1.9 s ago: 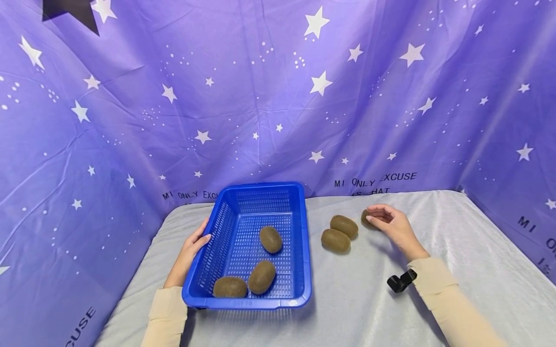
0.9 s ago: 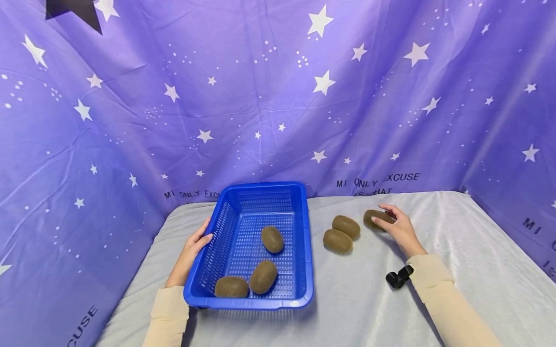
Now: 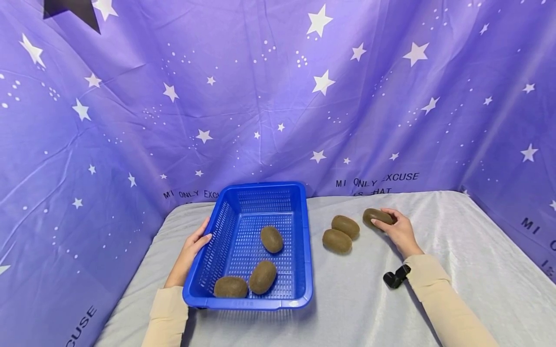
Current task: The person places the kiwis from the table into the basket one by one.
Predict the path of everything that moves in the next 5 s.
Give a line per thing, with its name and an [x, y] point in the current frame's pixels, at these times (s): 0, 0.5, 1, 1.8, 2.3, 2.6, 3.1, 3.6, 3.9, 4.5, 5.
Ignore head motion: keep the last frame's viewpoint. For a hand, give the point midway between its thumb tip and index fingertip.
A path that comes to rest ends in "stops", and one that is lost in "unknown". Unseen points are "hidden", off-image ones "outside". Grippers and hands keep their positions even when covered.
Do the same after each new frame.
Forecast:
brown kiwi: [378, 219] [376, 215] [367, 214] [351, 216] [342, 218] [335, 219] [321, 220] [306, 223] [300, 224] [290, 231] [288, 262]
right hand: [383, 215] [381, 212] [372, 211] [356, 213] [345, 214] [338, 215] [324, 217] [308, 218] [301, 222] [290, 228] [293, 230]

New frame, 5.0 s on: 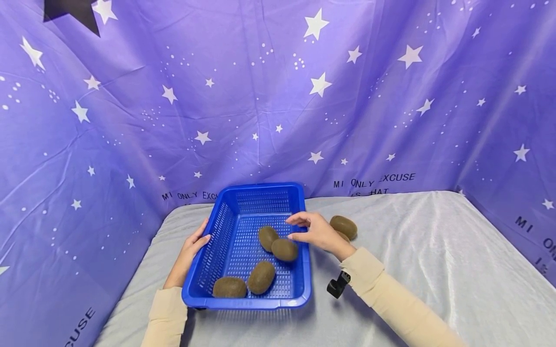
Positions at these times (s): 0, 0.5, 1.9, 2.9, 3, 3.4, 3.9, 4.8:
brown kiwi: [344, 227] [344, 227] [347, 223] [347, 222] [347, 221] [345, 215] [329, 216] [292, 230]
right hand: [291, 230] [311, 227] [351, 218] [353, 223] [353, 221] [350, 216] [335, 216] [299, 229]

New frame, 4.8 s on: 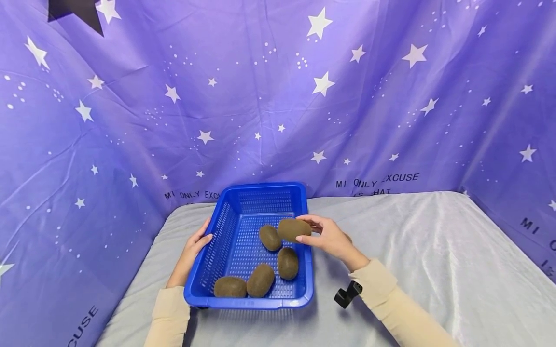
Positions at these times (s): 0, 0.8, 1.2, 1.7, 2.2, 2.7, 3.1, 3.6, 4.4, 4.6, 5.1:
brown kiwi: [295, 230] [286, 242] stops
brown kiwi: [346, 239] [346, 239] [346, 239] [346, 239] [346, 239] [335, 238] [335, 239] [331, 235] [325, 225] [323, 225] [311, 227]
right hand: [301, 229] [301, 234] [318, 231] [336, 228] [341, 232] [339, 239] [338, 239] [335, 235] [330, 222] [327, 221] [313, 223]

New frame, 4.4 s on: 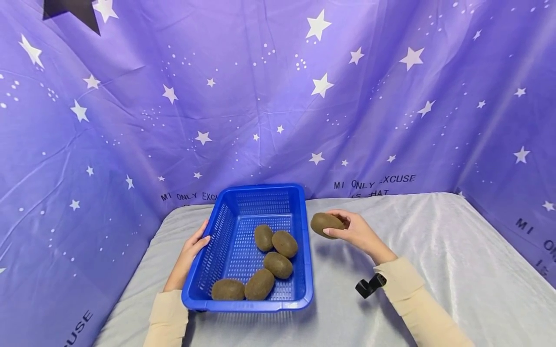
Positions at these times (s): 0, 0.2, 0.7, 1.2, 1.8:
brown kiwi: [328, 226] [326, 225] [314, 226] [299, 234] [290, 242]
right hand: [328, 223] [326, 222] [312, 224] [295, 232] [285, 241]

